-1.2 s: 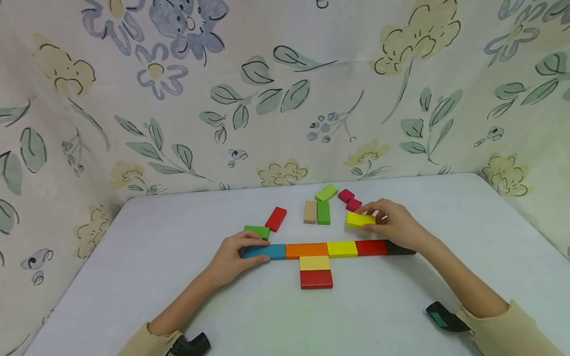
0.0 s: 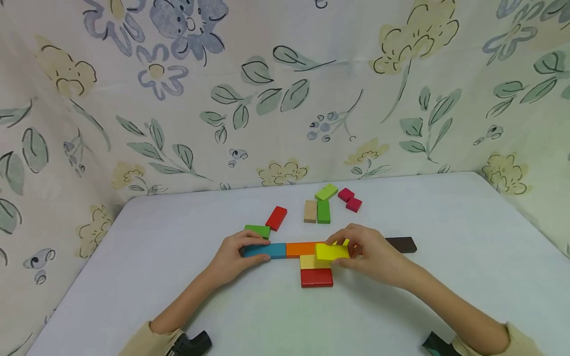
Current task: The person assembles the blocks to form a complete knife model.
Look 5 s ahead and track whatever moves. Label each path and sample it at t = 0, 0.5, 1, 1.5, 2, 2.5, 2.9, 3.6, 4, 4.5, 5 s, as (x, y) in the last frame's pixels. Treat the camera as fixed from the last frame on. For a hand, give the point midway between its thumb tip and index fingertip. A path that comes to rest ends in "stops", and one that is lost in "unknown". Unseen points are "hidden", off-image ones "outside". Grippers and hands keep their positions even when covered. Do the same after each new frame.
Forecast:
yellow block: (332, 252) (322, 280) (320, 294) stops
left hand: (269, 252) (269, 252) (269, 253) (269, 253) (269, 253) (271, 253) (287, 260) (308, 284) (308, 287) unknown
right hand: (330, 257) (318, 284) (315, 299) (314, 300) (314, 300) (314, 298) (323, 285) (337, 246) (335, 219) (323, 210) (323, 215)

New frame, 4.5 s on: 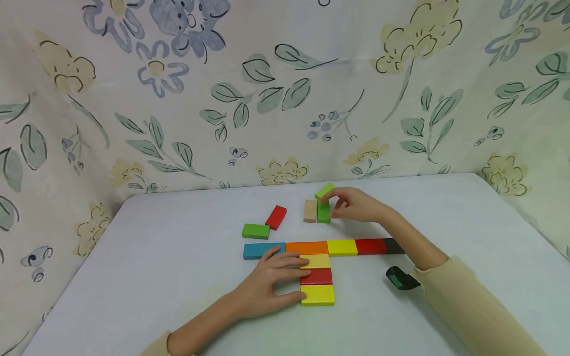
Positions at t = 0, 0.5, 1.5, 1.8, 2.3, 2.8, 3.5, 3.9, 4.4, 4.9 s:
green block: (323, 212) (325, 214) (332, 219) (334, 220) (341, 228) (347, 248) (348, 263) stops
right hand: (323, 210) (323, 215) (329, 221) (332, 222) (338, 232) (344, 252) (343, 267) stops

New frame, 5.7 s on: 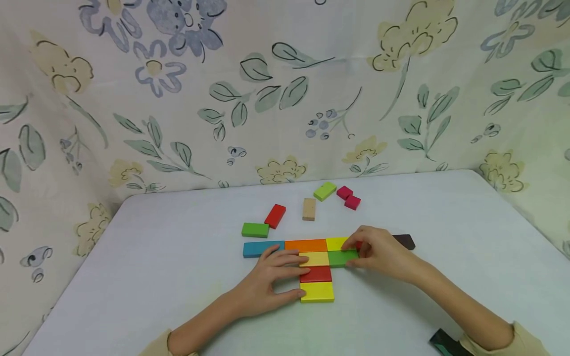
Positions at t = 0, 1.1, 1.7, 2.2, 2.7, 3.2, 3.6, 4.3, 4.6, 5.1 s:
natural wood block: (309, 209) (309, 209) (309, 210) (309, 214) (309, 214) (309, 214) (311, 215) (319, 218) (323, 222) (338, 234)
right hand: (343, 260) (324, 217) (310, 206) (313, 211) (304, 214) (304, 217) (306, 217) (315, 221) (319, 224) (335, 238)

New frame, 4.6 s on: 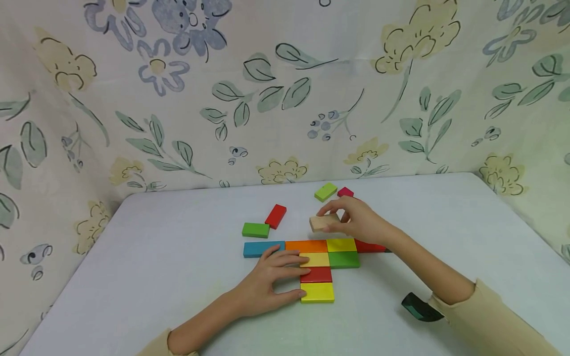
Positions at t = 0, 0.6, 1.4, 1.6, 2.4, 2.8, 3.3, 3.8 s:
natural wood block: (324, 222) (339, 235) (350, 265) (350, 268) (350, 275) stops
right hand: (320, 225) (336, 238) (345, 269) (345, 273) stops

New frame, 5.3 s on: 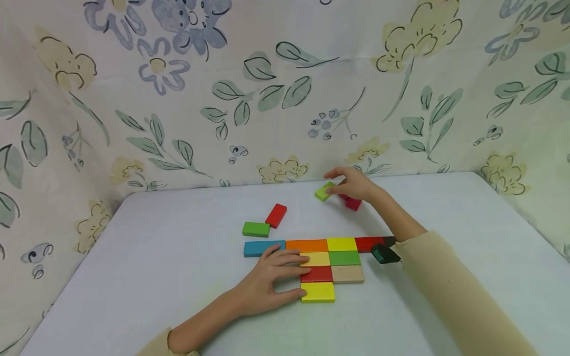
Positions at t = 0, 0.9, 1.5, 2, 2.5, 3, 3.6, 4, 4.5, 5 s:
lime green block: (326, 192) (326, 197) (326, 197) (333, 203) (344, 224) (352, 256) (353, 283) (353, 290) stops
right hand: (325, 185) (325, 196) (327, 197) (334, 205) (344, 227) (353, 260) (352, 287) (351, 295) stops

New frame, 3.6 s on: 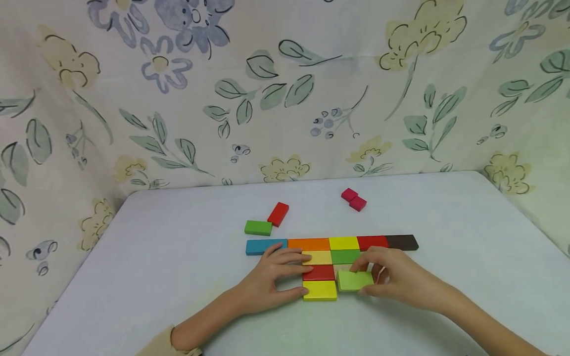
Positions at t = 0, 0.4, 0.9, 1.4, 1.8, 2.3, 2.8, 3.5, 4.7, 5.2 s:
right hand: (354, 286) (353, 294) (353, 294) (352, 293) (352, 293) (356, 281) (341, 245) (301, 210) (279, 218) (282, 217)

